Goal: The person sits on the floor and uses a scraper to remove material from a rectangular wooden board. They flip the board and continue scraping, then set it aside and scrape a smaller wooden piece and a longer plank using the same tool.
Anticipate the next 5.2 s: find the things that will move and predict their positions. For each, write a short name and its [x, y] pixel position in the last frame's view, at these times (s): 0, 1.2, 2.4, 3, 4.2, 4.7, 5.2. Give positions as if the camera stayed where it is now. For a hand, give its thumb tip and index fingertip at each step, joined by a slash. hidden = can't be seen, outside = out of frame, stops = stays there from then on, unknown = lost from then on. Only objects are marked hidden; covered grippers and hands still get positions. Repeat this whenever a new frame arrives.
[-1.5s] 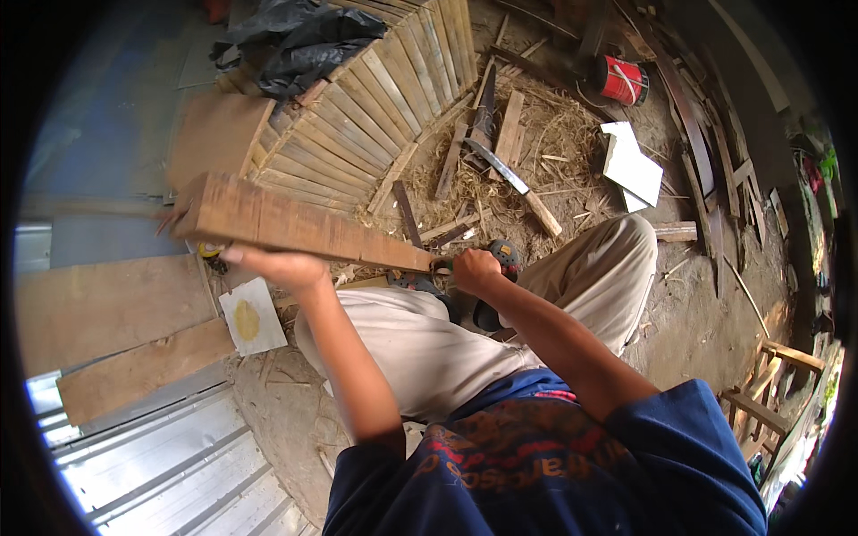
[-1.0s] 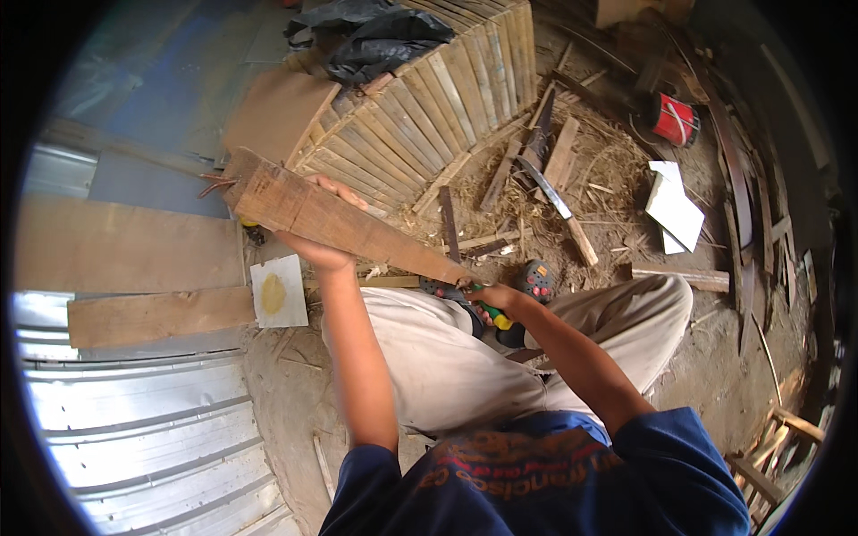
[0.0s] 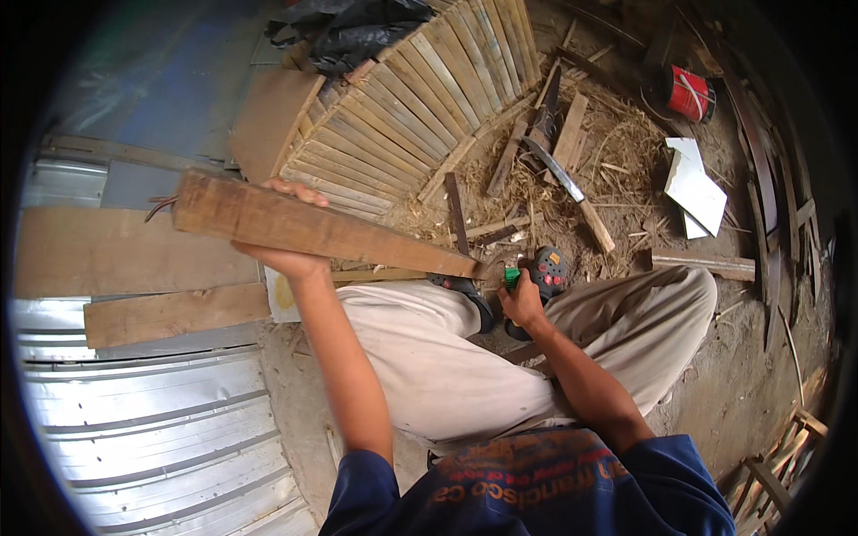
long wooden plank: [328, 234] [339, 255] [358, 223] [328, 217] [489, 206] [487, 224] [495, 201]
hammer with green and yellow handle: [509, 277] [477, 296] [482, 297] [522, 266] [539, 276] [542, 269] [563, 262]
left hand: [218, 232]/[268, 184] [230, 238]/[246, 217] [339, 206]/[329, 193] [270, 176]/[303, 171] [484, 156]/[487, 164] [478, 224]/[471, 230] [499, 220]/[480, 215]
right hand: [498, 284]/[513, 281] [463, 297]/[463, 298] [469, 296]/[466, 298] [506, 263]/[508, 275] [525, 271]/[529, 278] [530, 262]/[534, 273] [554, 251]/[551, 261]

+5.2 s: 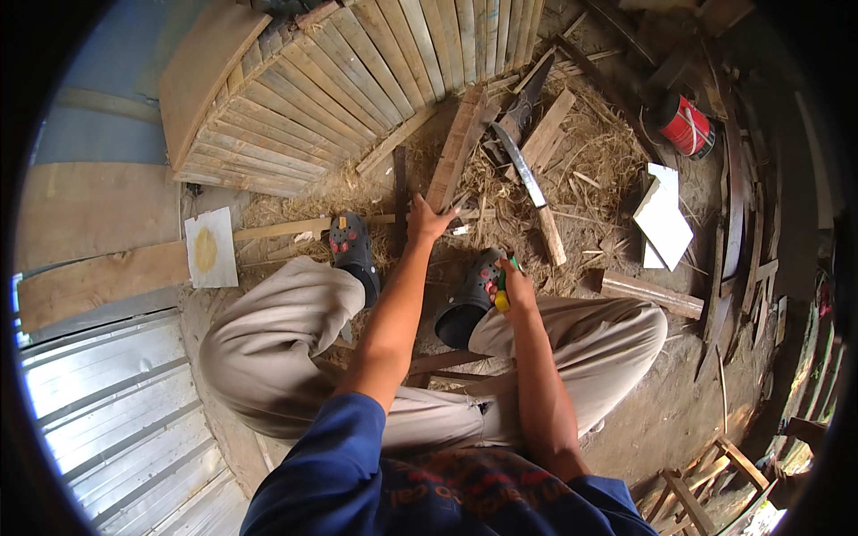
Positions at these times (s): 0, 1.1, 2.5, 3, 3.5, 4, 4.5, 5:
long wooden plank: [444, 185] [428, 182] [428, 182] [425, 198] [451, 198] [452, 219] [426, 241] [426, 241]
hammer with green and yellow handle: [509, 269] [504, 261] [501, 246] [529, 262] [522, 260] [511, 261] [440, 285] [483, 270]
short wooden slat: [475, 133] [475, 133] [464, 216] [510, 233] [507, 228] [493, 237] [414, 270] [427, 276]
left hand: [445, 207]/[424, 197] [476, 155]/[476, 127] [470, 202]/[465, 202] [418, 258]/[391, 247] [435, 251]/[416, 241] [432, 221]/[420, 235] [401, 257]/[406, 259] [406, 257]/[406, 258]
right hand: [502, 256]/[496, 266] [497, 251]/[496, 263] [476, 241]/[488, 230] [506, 254]/[521, 252] [499, 254]/[514, 256] [491, 259]/[510, 259] [431, 300]/[449, 272] [468, 276]/[481, 272]

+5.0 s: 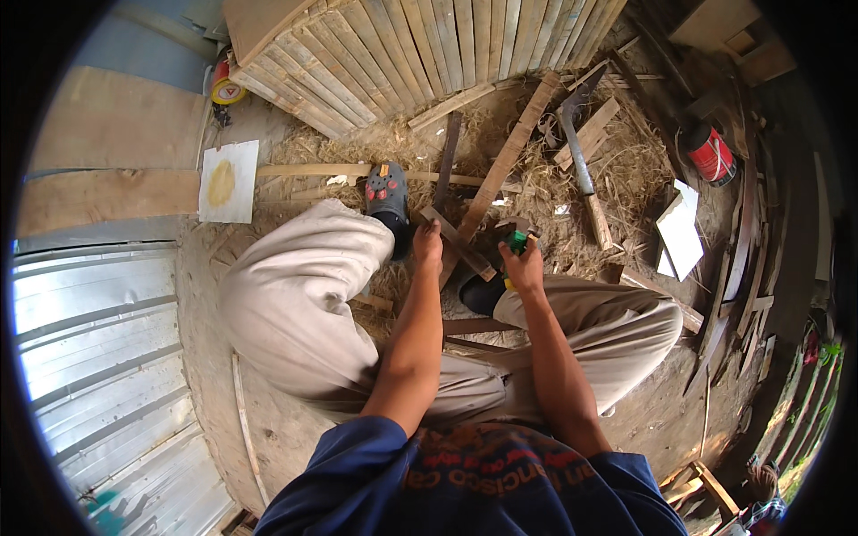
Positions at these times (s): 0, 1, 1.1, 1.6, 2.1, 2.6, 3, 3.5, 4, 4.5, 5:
hammer with green and yellow handle: [516, 243] [522, 249] [519, 244] [537, 236] [516, 227] [494, 205] [488, 188] [487, 190] [490, 193] [535, 215] [513, 253]
short wooden slat: [456, 241] [472, 233] [471, 228] [462, 234] [463, 210] [471, 214] [470, 214] [470, 214] [470, 213] [458, 203] [466, 214]
left hand: [438, 220]/[435, 222] [467, 238]/[455, 216] [466, 238]/[452, 217] [463, 230]/[454, 218] [452, 216]/[454, 233] [457, 220]/[454, 232] [461, 223]/[456, 235] [462, 223]/[458, 237] [464, 219]/[462, 237] [461, 206]/[462, 209] [468, 210]/[456, 233]
right hand: [502, 245]/[513, 245] [527, 226]/[520, 226] [525, 221]/[516, 221] [536, 228]/[539, 214] [518, 240]/[506, 227] [485, 204]/[494, 206] [475, 195]/[489, 197] [475, 195]/[489, 196] [477, 195]/[490, 196] [522, 217]/[524, 231] [502, 252]/[507, 270]

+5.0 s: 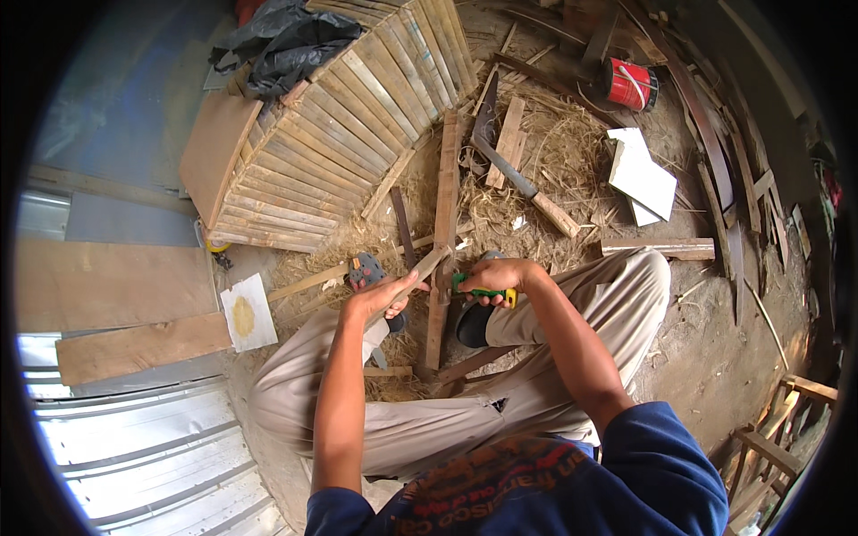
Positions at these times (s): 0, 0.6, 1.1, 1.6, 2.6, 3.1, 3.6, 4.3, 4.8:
hammer with green and yellow handle: [471, 285] [466, 291] [460, 282] [451, 266] [453, 260] [472, 264] [471, 267] [459, 246] [489, 236]
short wooden slat: [418, 272] [413, 273] [408, 268] [411, 248] [398, 220] [290, 162] [217, 87] [358, 221] [430, 272]
left hand: [417, 269]/[426, 290] [411, 275]/[415, 291] [402, 277]/[402, 292] [398, 260]/[389, 282] [429, 241]/[426, 246] [322, 173]/[323, 176] [248, 96]/[240, 103] [366, 252]/[347, 248] [440, 273]/[429, 286]
right hand: [460, 289]/[473, 301] [455, 297]/[470, 307] [454, 287]/[465, 299] [442, 264]/[453, 280] [452, 272]/[466, 259] [470, 272]/[483, 266] [470, 275]/[482, 268] [449, 249]/[460, 252] [478, 237]/[487, 243]

